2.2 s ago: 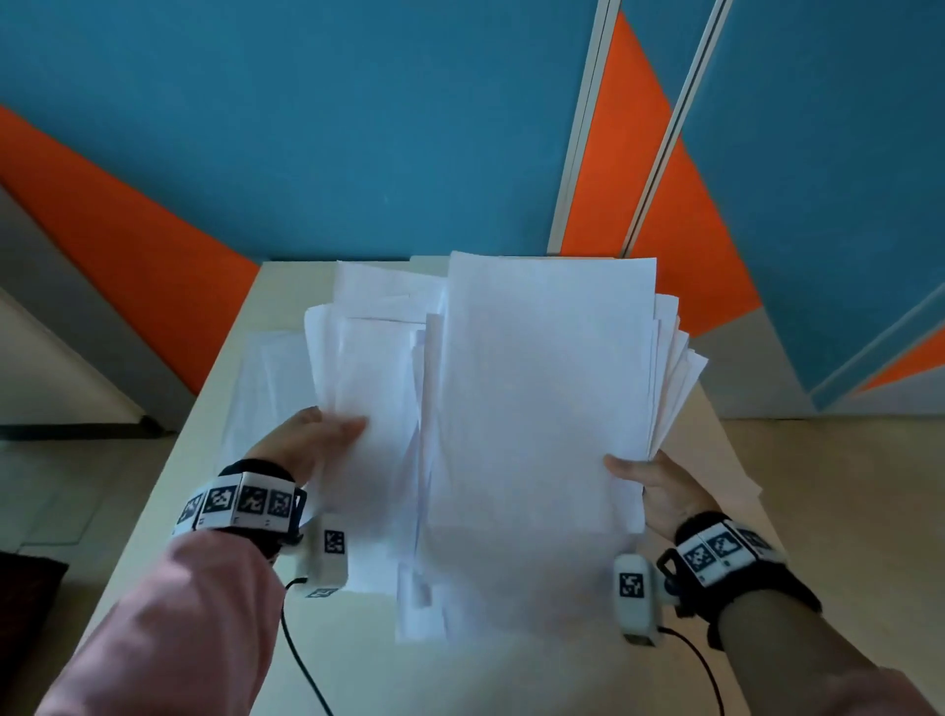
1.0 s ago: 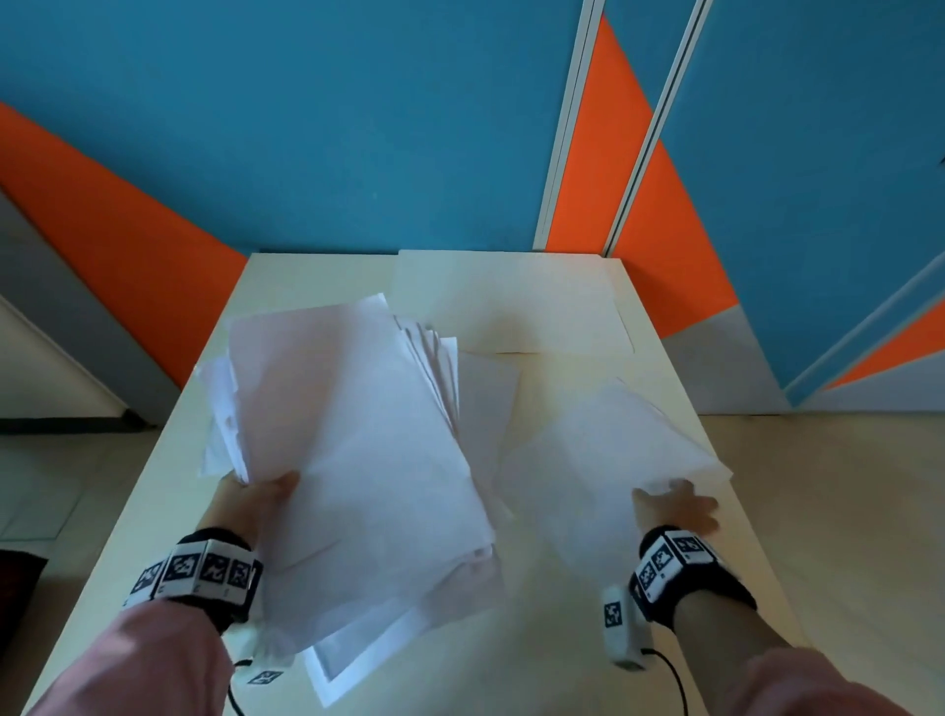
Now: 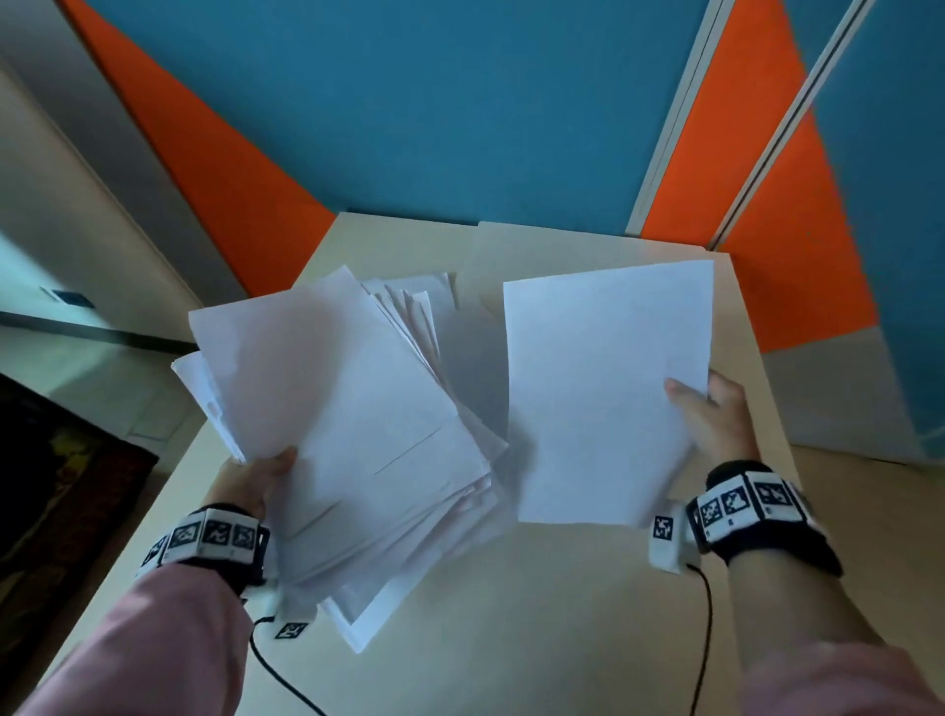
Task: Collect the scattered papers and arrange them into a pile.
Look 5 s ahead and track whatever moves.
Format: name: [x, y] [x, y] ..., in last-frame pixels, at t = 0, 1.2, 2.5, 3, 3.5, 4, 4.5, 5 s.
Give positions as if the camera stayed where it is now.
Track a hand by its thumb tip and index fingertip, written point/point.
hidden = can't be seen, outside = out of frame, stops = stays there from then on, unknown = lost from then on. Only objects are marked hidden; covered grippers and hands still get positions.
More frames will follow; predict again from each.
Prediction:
stack of white papers: [347, 443] [241, 446] [272, 441] [232, 446] [230, 444] [247, 432] [237, 439] [216, 442]
white paper sheet: [605, 393] [430, 387] hidden hidden hidden hidden hidden hidden
white paper sheet: [478, 369] [347, 311] hidden hidden hidden hidden hidden hidden
white paper sheet: [336, 342] [336, 342] [438, 380] [436, 388] [435, 394] [441, 394] [392, 395] [370, 386]
left hand: [294, 450]/[289, 447] [181, 455]/[175, 440] [205, 452]/[205, 445] [169, 461]/[164, 452] [171, 456]/[171, 448] [185, 443]/[179, 430] [176, 450]/[173, 441] [154, 456]/[156, 450]
right hand: [667, 383]/[660, 372] [522, 395]/[525, 383] [465, 394]/[520, 388] unknown

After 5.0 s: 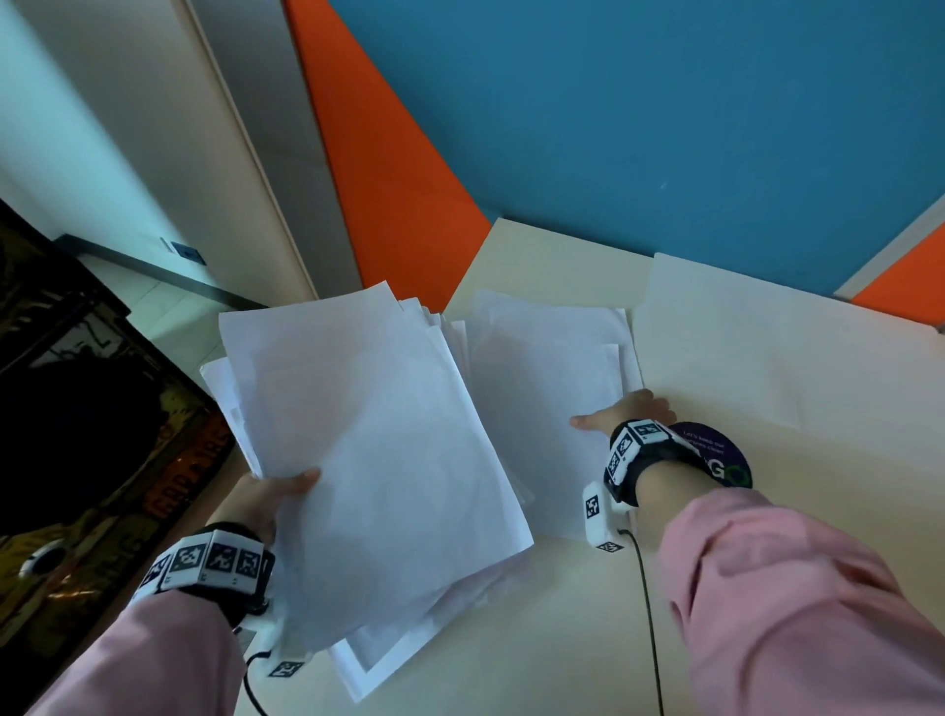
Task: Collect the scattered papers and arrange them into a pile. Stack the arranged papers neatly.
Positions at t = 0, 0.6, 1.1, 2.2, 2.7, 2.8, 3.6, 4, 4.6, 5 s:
stack of white papers: [376, 469] [361, 473] [382, 475] [587, 449] [701, 505] [700, 515] [690, 472] [683, 510] [657, 424] [751, 456]
white paper sheet: [546, 435] [548, 440] [651, 421] hidden hidden hidden hidden hidden hidden hidden
white paper sheet: [543, 340] [540, 344] [638, 288] hidden hidden hidden hidden hidden hidden hidden
left hand: [320, 479]/[314, 466] [303, 485]/[298, 472] [320, 481]/[317, 470] [526, 473]/[509, 424] [606, 522]/[596, 433] [602, 494]/[607, 432] [610, 469]/[588, 396] [540, 471]/[562, 386] [519, 372]/[516, 352] [547, 419]/[511, 365]
right hand: [570, 423]/[638, 408] [593, 429]/[622, 417] [701, 398]/[690, 374] [667, 454]/[678, 446] [799, 580]/[777, 489] [766, 540]/[775, 497] [763, 520]/[783, 469] [812, 590]/[775, 469] [825, 556]/[842, 520] outside/[901, 476]

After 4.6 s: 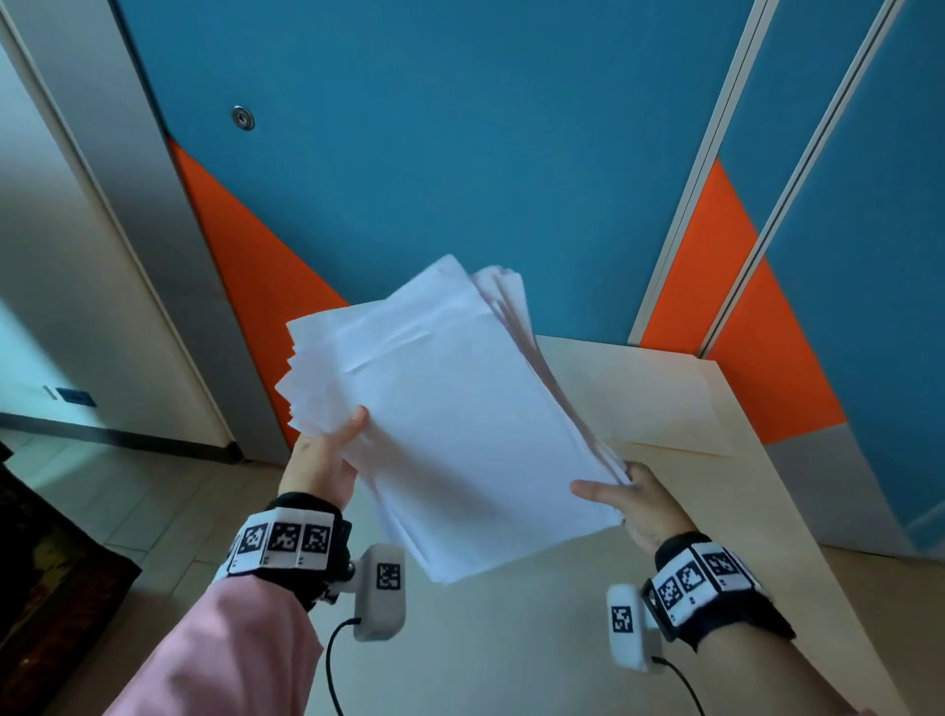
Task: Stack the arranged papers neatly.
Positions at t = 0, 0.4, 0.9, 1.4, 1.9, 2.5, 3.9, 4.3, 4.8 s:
stack of white papers: [455, 425] [506, 430] [515, 422] [503, 476] [505, 486] [508, 439] [521, 416] [503, 430] [499, 456]
left hand: [361, 409]/[359, 396] [382, 435]/[360, 408] [433, 439]/[427, 421] [420, 468]/[409, 467] [437, 479]/[428, 446] [427, 453]/[414, 484] [407, 449]/[382, 406] [446, 428]/[429, 425] [442, 433]/[424, 380]
right hand: [561, 484]/[578, 465] [600, 462]/[596, 427] [598, 435]/[607, 424] [566, 491]/[582, 472] [572, 497]/[582, 469] [559, 486]/[573, 455] [589, 417]/[579, 418] [564, 430]/[566, 415] [559, 433]/[584, 397]

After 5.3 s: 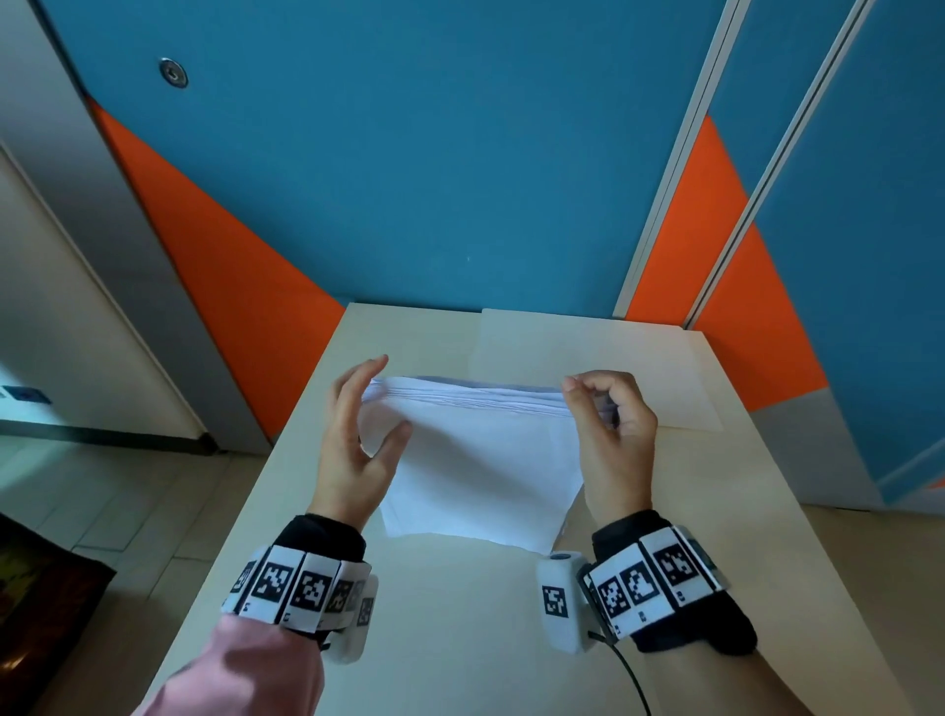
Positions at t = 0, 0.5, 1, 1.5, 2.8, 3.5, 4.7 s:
stack of white papers: [478, 465] [480, 463] [478, 468] [486, 454] [502, 419] [507, 446] [487, 418]
left hand: [406, 422]/[389, 359] [410, 414]/[410, 372] [421, 441]/[364, 360] [444, 450]/[425, 412] [387, 444]/[357, 413] [427, 432]/[425, 412] [383, 428]/[380, 422]
right hand: [566, 385]/[570, 395] [584, 386]/[595, 379] [535, 468]/[560, 391] [523, 450]/[541, 422] [621, 414]/[620, 424] [608, 432]/[601, 417] [623, 436]/[616, 423]

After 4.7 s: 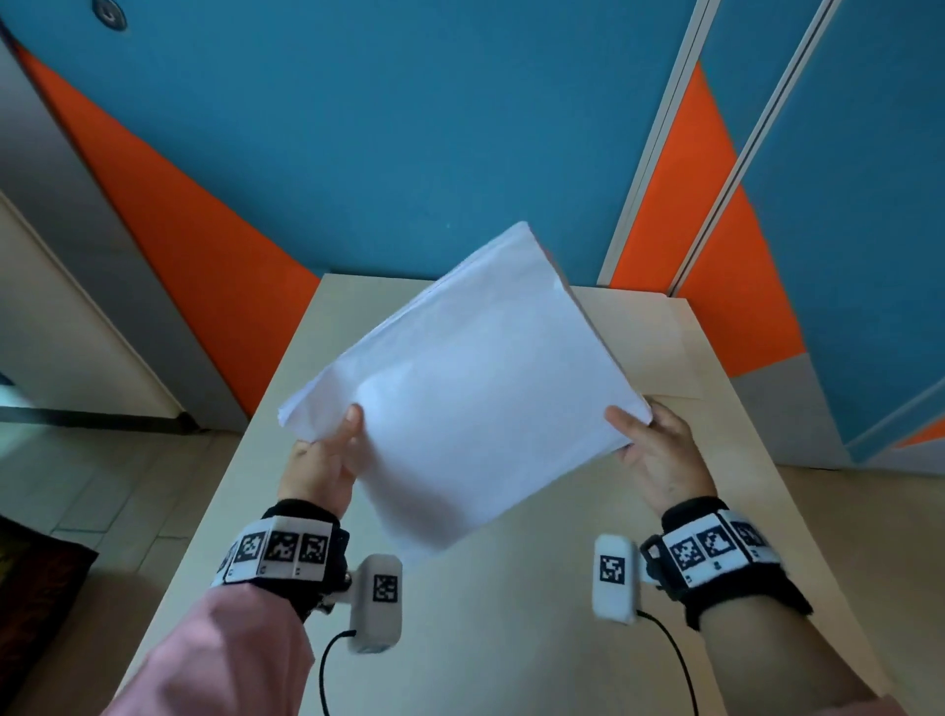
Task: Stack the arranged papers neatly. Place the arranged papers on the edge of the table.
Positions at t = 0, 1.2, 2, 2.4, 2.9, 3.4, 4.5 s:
stack of white papers: [465, 391] [503, 444] [497, 439] [494, 442] [494, 443] [508, 437] [527, 409]
left hand: [357, 403]/[355, 397] [438, 407]/[376, 337] [404, 382]/[408, 357] [401, 382]/[400, 356] [405, 376]/[373, 355] [429, 377]/[418, 313] [476, 391]/[465, 387]
right hand: [604, 406]/[597, 393] [590, 402]/[621, 351] [576, 402]/[585, 397] [573, 401]/[587, 397] [584, 401]/[591, 396] [609, 372]/[603, 353] [588, 447]/[586, 428]

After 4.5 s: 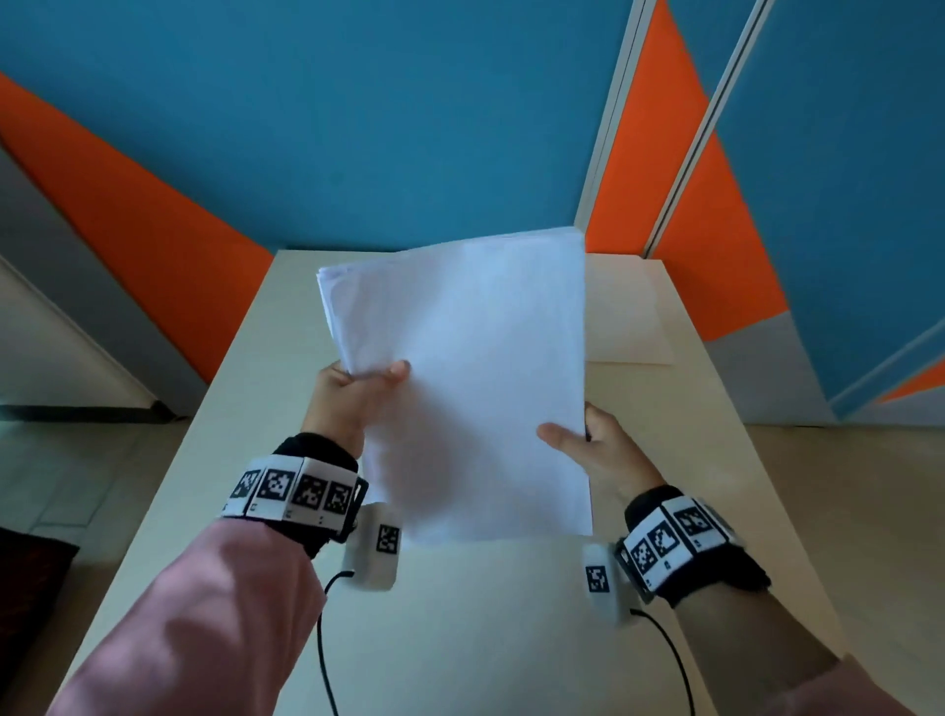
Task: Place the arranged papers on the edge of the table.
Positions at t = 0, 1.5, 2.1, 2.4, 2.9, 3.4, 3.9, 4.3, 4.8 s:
stack of white papers: [470, 387] [600, 379] [607, 421] [592, 487] [571, 468] [553, 481] [542, 479] hidden hidden
cream file folder: [617, 310] hidden [506, 338] [480, 446] [458, 502] [455, 497] [478, 503] [551, 465] [545, 470]
right hand: [536, 424]/[534, 403] [665, 398]/[638, 396] [674, 438]/[649, 435] [662, 507]/[644, 498] [633, 489]/[622, 485] [609, 496]/[605, 487] [635, 484]/[621, 460] [624, 485]/[616, 493] [617, 467]/[610, 460]

